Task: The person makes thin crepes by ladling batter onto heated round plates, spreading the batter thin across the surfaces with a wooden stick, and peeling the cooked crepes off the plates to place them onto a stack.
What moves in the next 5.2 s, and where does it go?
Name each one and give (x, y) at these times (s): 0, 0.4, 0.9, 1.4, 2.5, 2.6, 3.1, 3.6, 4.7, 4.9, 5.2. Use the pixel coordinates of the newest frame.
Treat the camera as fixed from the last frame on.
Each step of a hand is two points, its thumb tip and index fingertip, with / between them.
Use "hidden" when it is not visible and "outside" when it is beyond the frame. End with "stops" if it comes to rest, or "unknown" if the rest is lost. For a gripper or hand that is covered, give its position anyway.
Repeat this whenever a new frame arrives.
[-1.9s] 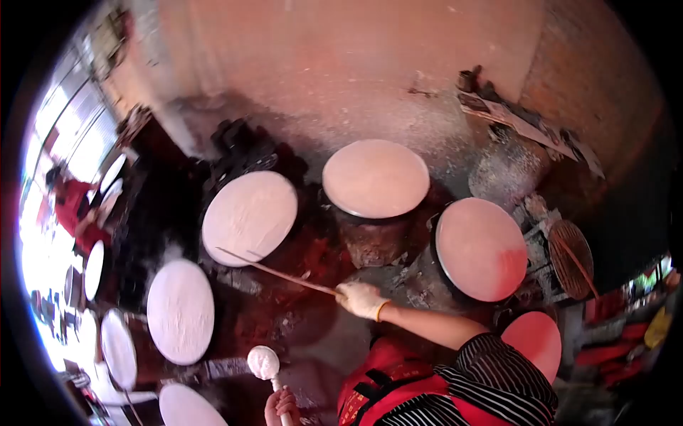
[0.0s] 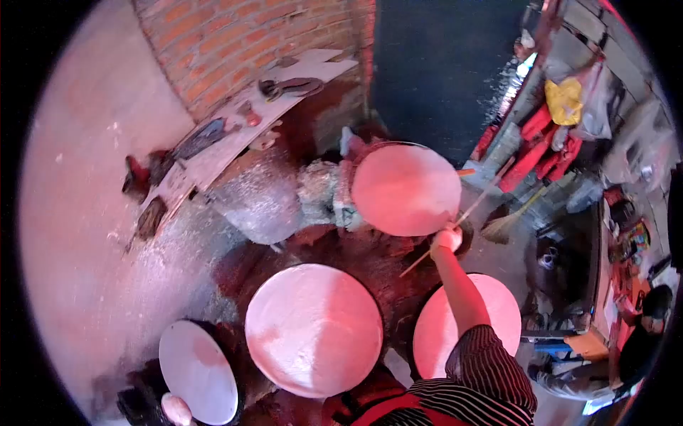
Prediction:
metal ladle with pale handle: (178, 411) (188, 392) (161, 369) outside outside outside outside outside outside stops
long flat wooden stick: (457, 224) (333, 297) (219, 384) (210, 393) (201, 363) (192, 378) (187, 383) (208, 397) outside outside outside
left hand: outside/(202, 425) (198, 405)/(200, 398) (169, 385)/(164, 381) outside/(174, 424) outside outside outside outside outside stops
right hand: (454, 223)/(453, 220) (341, 316)/(340, 316) (240, 411)/(237, 400) (218, 405)/(216, 395) (209, 371)/(204, 368) (209, 381)/(203, 378) (199, 375)/(197, 373) (226, 383)/(221, 383) outside outside outside

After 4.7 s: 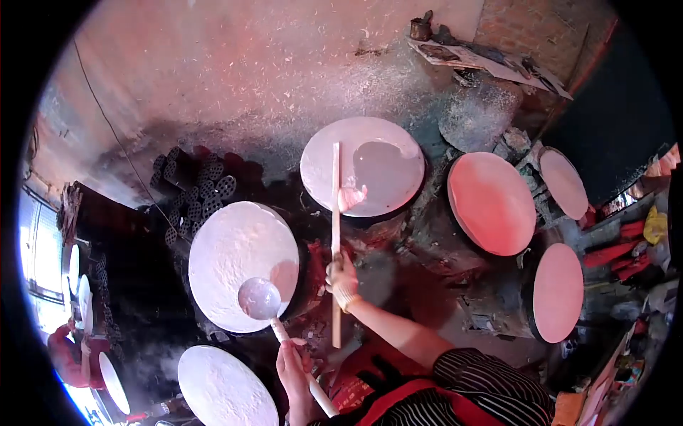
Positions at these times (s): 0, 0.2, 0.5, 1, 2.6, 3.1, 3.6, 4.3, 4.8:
metal ladle with pale handle: (279, 328) (294, 321) (310, 312) (355, 278) (366, 254) (366, 259) (368, 256) (354, 209) (327, 260)
long flat wooden stick: (336, 243) (372, 243) (360, 244) (420, 221) (405, 180) (412, 170) (419, 173) (407, 226) (420, 218)
left hand: (283, 341)/(303, 344) (296, 336)/(316, 339) (313, 329)/(333, 331) (359, 292)/(377, 295) (372, 272)/(381, 271) (374, 275)/(383, 272) (373, 270)/(382, 268) (355, 211)/(361, 214) (333, 277)/(341, 276)
right hand: (335, 255)/(335, 248) (373, 254)/(371, 249) (370, 252)/(366, 240) (431, 238)/(423, 231) (411, 188)/(407, 180) (422, 181)/(416, 174) (429, 184)/(420, 183) (427, 242)/(418, 235) (425, 258)/(422, 244)

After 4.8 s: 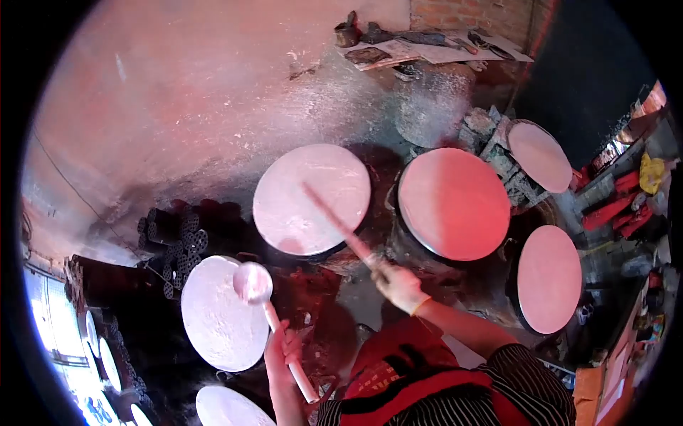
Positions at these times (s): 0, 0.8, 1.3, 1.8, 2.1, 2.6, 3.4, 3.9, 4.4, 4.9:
metal ladle with pale handle: (270, 312) (354, 239) (422, 248) (482, 312) (467, 423) outside outside hidden hidden hidden
long flat wooden stick: (361, 249) (457, 152) (600, 162) (553, 198) (498, 240) outside outside hidden outside outside
thin round crepe: (454, 203) (469, 196) (556, 142) (544, 158) (544, 158) hidden hidden hidden hidden hidden
left hand: (279, 325)/(286, 324) (351, 257)/(361, 252) (424, 255)/(430, 253) (492, 316)/(485, 312) outside/(475, 423) outside outside unknown
right hand: (372, 289)/(368, 274) (485, 172)/(486, 173) (588, 158)/(586, 164) (558, 185)/(554, 185) (494, 274)/(498, 269) outside outside unknown

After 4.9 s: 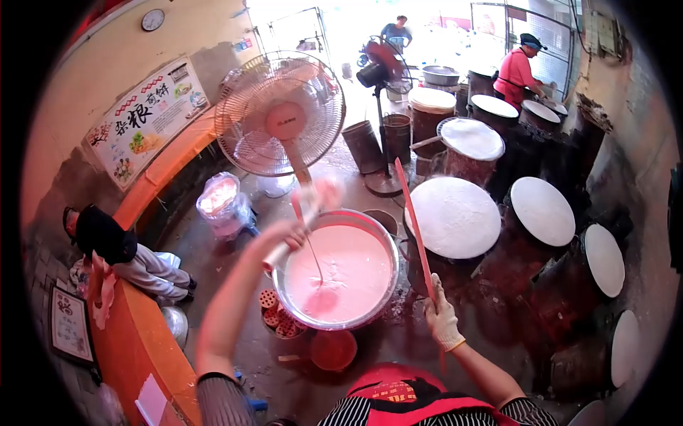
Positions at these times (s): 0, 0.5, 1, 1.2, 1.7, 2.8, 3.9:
metal ladle with pale handle: (302, 222) (318, 303) (340, 291) (339, 264) (288, 173) (309, 250) (304, 255)
long flat wooden stick: (422, 256) (421, 285) (354, 274) (356, 269) (340, 212) (367, 228) (429, 256)
left hand: (301, 222)/(304, 229) (321, 305)/(325, 297) (342, 293)/(344, 293) (341, 268)/(345, 268) (282, 181)/(296, 180) (300, 246)/(310, 253) (294, 267)/(310, 269)
right hand: (428, 300)/(439, 274) (433, 315)/(436, 293) (374, 298)/(370, 283) (379, 298)/(374, 280) (387, 257)/(377, 234) (393, 277)/(390, 252) (430, 300)/(440, 280)

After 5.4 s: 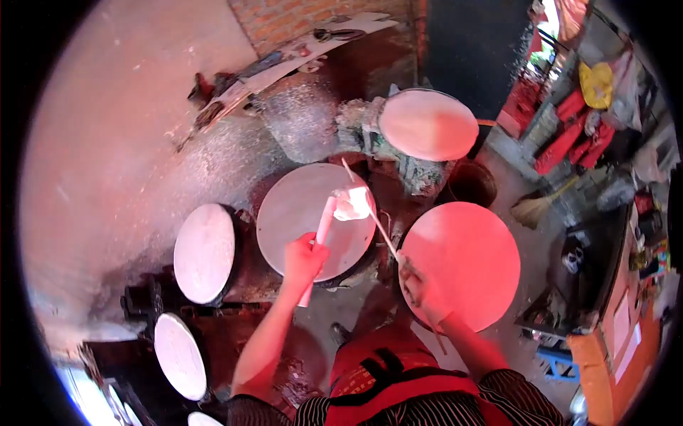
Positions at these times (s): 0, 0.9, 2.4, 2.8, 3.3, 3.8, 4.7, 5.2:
metal ladle with pale handle: (326, 224) (251, 219) (247, 321) (258, 330) (271, 347) (262, 324) (225, 366) (243, 353)
long flat wooden stick: (393, 252) (320, 235) (350, 211) (330, 222) (329, 211) (339, 281) (289, 291) (319, 291)
left hand: (326, 251)/(322, 244) (251, 239)/(252, 238) (264, 325)/(267, 324) (275, 334)/(277, 327) (291, 353)/(288, 346) (274, 346)/(279, 337) (237, 385)/(243, 378) (258, 373)/(262, 364)
right hand: (400, 275)/(398, 258) (310, 243)/(324, 235) (346, 232)/(347, 227) (351, 234)/(343, 229) (350, 229)/(343, 228) (360, 301)/(358, 290) (284, 303)/(291, 290) (321, 307)/(323, 295)

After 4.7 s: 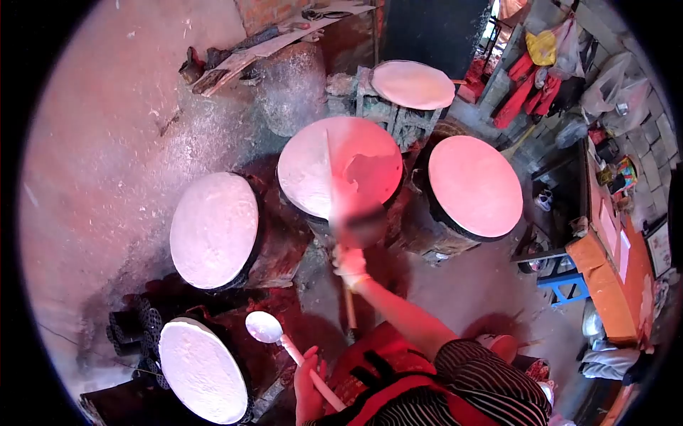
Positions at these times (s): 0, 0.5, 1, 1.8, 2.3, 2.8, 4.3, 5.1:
metal ladle with pale handle: (286, 343) (314, 307) (362, 268) (359, 246) (341, 221) (348, 201) (506, 183) (487, 202)
long flat wooden stick: (338, 229) (380, 211) (408, 168) (414, 176) (408, 204) (397, 201) (515, 139) (510, 124)
left hand: (312, 360)/(313, 350) (342, 325)/(339, 315) (387, 282)/(387, 282) (375, 261)/(377, 262) (352, 234)/(353, 235) (345, 202)/(348, 202) (511, 195)/(513, 198) (492, 219)/(496, 215)
right hand: (337, 242)/(339, 229) (388, 224)/(382, 216) (419, 176)/(410, 171) (418, 193)/(416, 184) (424, 219)/(419, 211) (414, 215)/(405, 210) (521, 157)/(519, 158) (517, 151)/(514, 154)

